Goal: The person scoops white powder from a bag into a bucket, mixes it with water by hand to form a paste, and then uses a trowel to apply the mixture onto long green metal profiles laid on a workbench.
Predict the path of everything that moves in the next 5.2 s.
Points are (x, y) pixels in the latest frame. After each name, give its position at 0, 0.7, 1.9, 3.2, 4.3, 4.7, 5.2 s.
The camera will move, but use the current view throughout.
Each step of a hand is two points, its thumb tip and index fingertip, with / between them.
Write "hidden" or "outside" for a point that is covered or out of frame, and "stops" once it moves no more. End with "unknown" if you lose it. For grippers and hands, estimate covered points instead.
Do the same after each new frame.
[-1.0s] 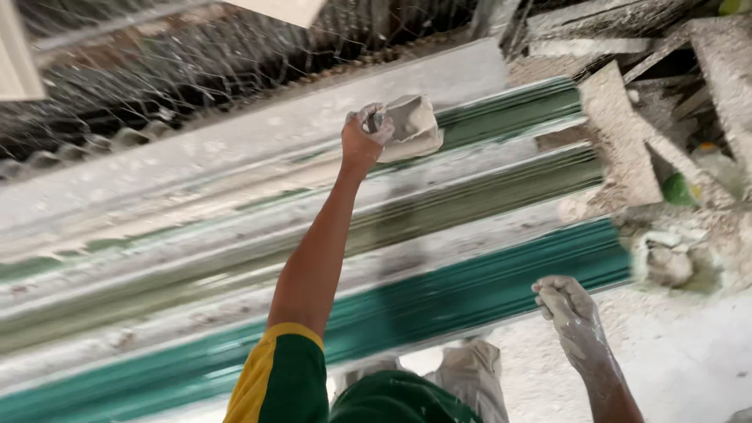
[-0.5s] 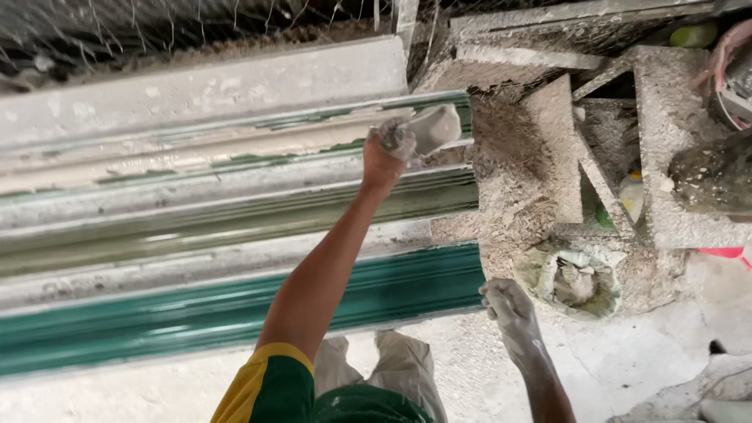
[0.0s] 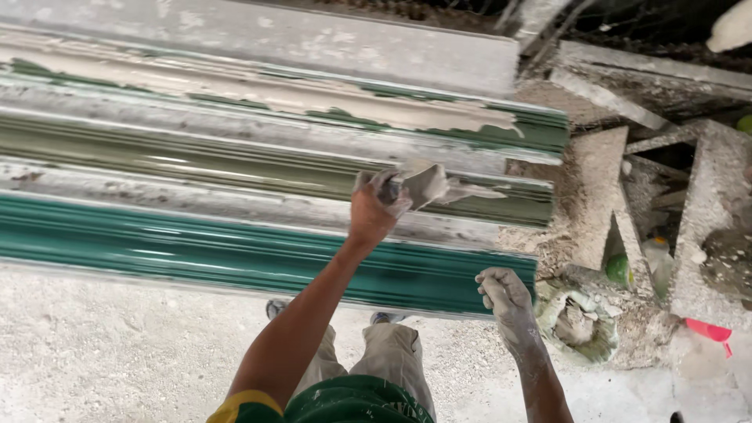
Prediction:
plaster-coated plastic scoop: (417, 187) outside outside outside outside outside outside
left hand: (407, 194)/(396, 170) outside outside outside outside outside outside
right hand: (488, 281)/(482, 278) (150, 198)/(149, 198) outside outside outside outside outside

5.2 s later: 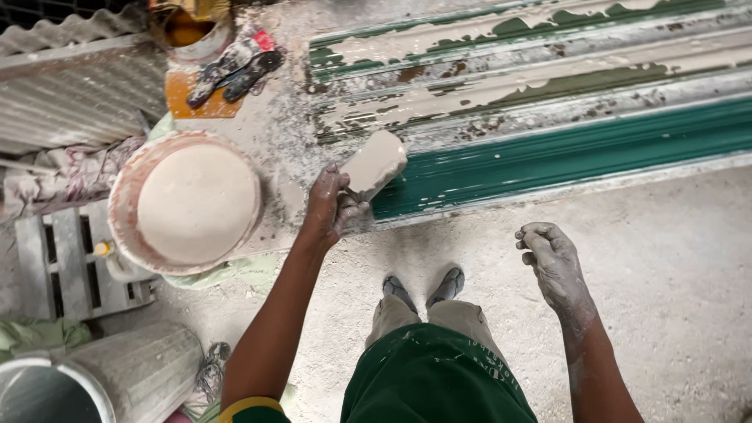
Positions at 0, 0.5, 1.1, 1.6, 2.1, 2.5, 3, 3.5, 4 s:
plaster-coated plastic scoop: (372, 166) (370, 188) (482, 166) (686, 122) outside outside outside outside outside
left hand: (345, 178)/(345, 164) (352, 195)/(348, 182) (467, 165)/(458, 149) (674, 122)/(665, 103) outside outside outside outside outside/(750, 112)
right hand: (528, 233)/(525, 231) (542, 240)/(539, 237) (655, 241)/(646, 237) outside outside outside outside outside outside

